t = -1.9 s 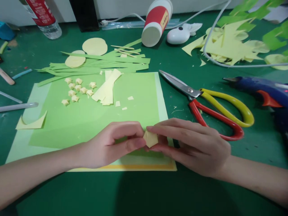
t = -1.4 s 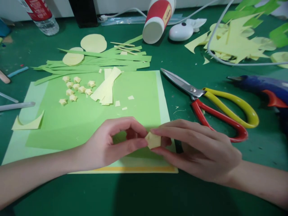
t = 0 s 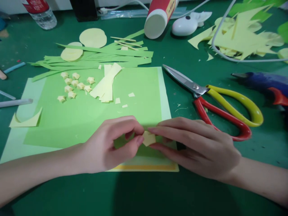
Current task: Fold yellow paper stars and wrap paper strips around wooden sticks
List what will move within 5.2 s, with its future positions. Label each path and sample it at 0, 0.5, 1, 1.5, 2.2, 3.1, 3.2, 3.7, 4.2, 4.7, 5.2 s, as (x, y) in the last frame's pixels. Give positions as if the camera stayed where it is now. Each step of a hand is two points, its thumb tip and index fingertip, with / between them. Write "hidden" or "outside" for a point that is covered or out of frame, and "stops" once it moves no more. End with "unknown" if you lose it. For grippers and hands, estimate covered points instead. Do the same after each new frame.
yellow folded paper star: (149, 139) (152, 140) (152, 139) (148, 138) (153, 141) (152, 143) (152, 143) (153, 144) (153, 145) (154, 149) (153, 157)
left hand: (142, 139)/(144, 149) (144, 139)/(145, 147) (148, 143)/(141, 136) (144, 144)/(141, 143) (146, 141)/(144, 150) (142, 140)/(138, 143) (142, 140)/(138, 142) (149, 150)/(140, 145) (144, 144)/(139, 142) (141, 146)/(140, 148) (144, 155)/(136, 160)
right hand: (154, 139)/(149, 132) (155, 142)/(149, 136) (153, 142)/(150, 133) (151, 140)/(147, 134) (153, 146)/(148, 134) (154, 149)/(146, 137) (153, 150)/(145, 137) (154, 151)/(144, 138) (155, 152)/(145, 138) (157, 157)/(144, 144) (155, 161)/(142, 149)

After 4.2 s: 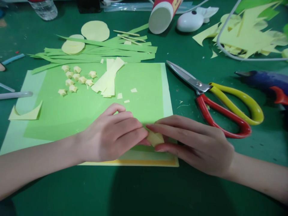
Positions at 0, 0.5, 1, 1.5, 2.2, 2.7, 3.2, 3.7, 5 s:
yellow folded paper star: (155, 139) (156, 143) (155, 150) (157, 146) (156, 150) (156, 151) (155, 147) (155, 140) (156, 142)
left hand: (146, 138)/(141, 136) (143, 139)/(142, 142) (145, 149)/(137, 154) (150, 142)/(142, 139) (142, 145)/(137, 148) (148, 143)/(140, 148) (151, 142)/(141, 143) (152, 142)/(141, 144) (155, 145)/(142, 147)
right hand: (158, 145)/(147, 132) (159, 150)/(146, 138) (158, 154)/(144, 143) (161, 152)/(157, 142) (157, 156)/(155, 148) (157, 164)/(156, 151) (159, 158)/(156, 144) (154, 153)/(154, 139) (163, 148)/(158, 141)

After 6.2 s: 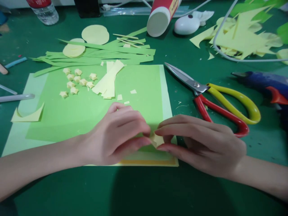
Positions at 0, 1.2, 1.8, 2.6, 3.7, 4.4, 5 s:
yellow folded paper star: (157, 140) (154, 140) (152, 141) (151, 146) (154, 145) (154, 149) (155, 145)
left hand: (152, 141)/(144, 142) (150, 143)/(140, 152) (147, 141)/(137, 145) (144, 153)/(135, 149) (146, 142)/(138, 147) (148, 143)/(138, 150) (153, 150)/(141, 145)
right hand: (160, 146)/(157, 141) (158, 144)/(158, 143) (157, 141)/(154, 142) (151, 154)/(151, 146) (155, 154)/(155, 146) (160, 155)/(159, 150) (157, 153)/(159, 145)

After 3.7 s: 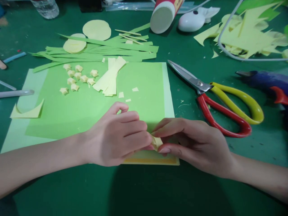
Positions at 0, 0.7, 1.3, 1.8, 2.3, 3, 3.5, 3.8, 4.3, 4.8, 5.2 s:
yellow folded paper star: (157, 143) (157, 147) (157, 143) (156, 150) (157, 156) (153, 164) (157, 147) (158, 155) (161, 168) (160, 145) (159, 145)
left hand: (148, 140)/(140, 145) (151, 141)/(139, 148) (155, 148)/(143, 143) (149, 146)/(138, 152) (147, 144)/(140, 152) (148, 156)/(145, 164) (154, 147)/(146, 142) (147, 143)/(144, 150) (157, 160)/(147, 169) (156, 147)/(145, 147) (154, 144)/(142, 149)
right hand: (157, 152)/(158, 144) (162, 153)/(161, 148) (160, 151)/(161, 143) (157, 156)/(158, 150) (170, 156)/(161, 154) (161, 160)/(165, 168) (163, 149)/(164, 153) (169, 157)/(168, 155) (169, 160)/(169, 170) (168, 147)/(166, 149) (194, 153)/(174, 158)

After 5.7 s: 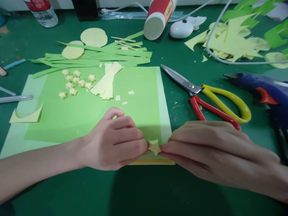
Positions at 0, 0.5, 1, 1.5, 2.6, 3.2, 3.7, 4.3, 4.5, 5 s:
yellow folded paper star: (154, 147) (152, 142) (151, 140) (150, 139) (150, 143) (151, 141) (151, 141) (150, 147) (149, 143) (144, 98)
left hand: (147, 143)/(138, 149) (140, 137)/(135, 145) (135, 135)/(137, 141) (136, 137)/(133, 142) (139, 138)/(137, 144) (150, 142)/(138, 138) (144, 140)/(140, 138) (138, 141)/(135, 146) (137, 142)/(132, 148) (139, 148)/(127, 150)
right hand: (165, 147)/(158, 149) (169, 134)/(163, 145) (169, 144)/(163, 150) (172, 153)/(162, 154) (162, 148)/(163, 157) (158, 148)/(164, 156) (163, 142)/(159, 148) (158, 152)/(159, 161) (154, 147)/(151, 144) (146, 105)/(141, 101)

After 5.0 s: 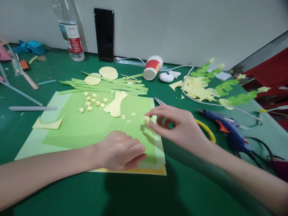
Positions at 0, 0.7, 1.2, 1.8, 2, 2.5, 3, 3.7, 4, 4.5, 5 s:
yellow folded paper star: (147, 119) (98, 97) stops
thin yellow paper-wrapped stick: hidden hidden (126, 77) (127, 69) (140, 95) (150, 139) (147, 119) (131, 76) (134, 75) stops
wide yellow paper strip: (115, 103) (115, 103) (115, 103) (115, 103) (115, 103) (115, 103) (115, 103) (116, 101) (115, 103) (137, 128) (144, 140)
left hand: (143, 153)/(133, 156) (137, 158)/(131, 160) (136, 157)/(131, 159) (141, 144)/(136, 149) (131, 104)/(132, 104) (144, 125)/(144, 129) (119, 90)/(118, 97) (115, 106)/(110, 108) (115, 105)/(111, 111) (143, 131)/(132, 138) (141, 118)/(140, 121)
right hand: (148, 123)/(145, 120) (106, 85)/(103, 86) (129, 81)/(131, 79) (130, 74)/(130, 76) (140, 101)/(139, 106) (145, 140)/(146, 144) (147, 120)/(145, 123) (133, 77)/(134, 75) (136, 88)/(136, 91) (139, 127)/(144, 129) (143, 135)/(150, 135)

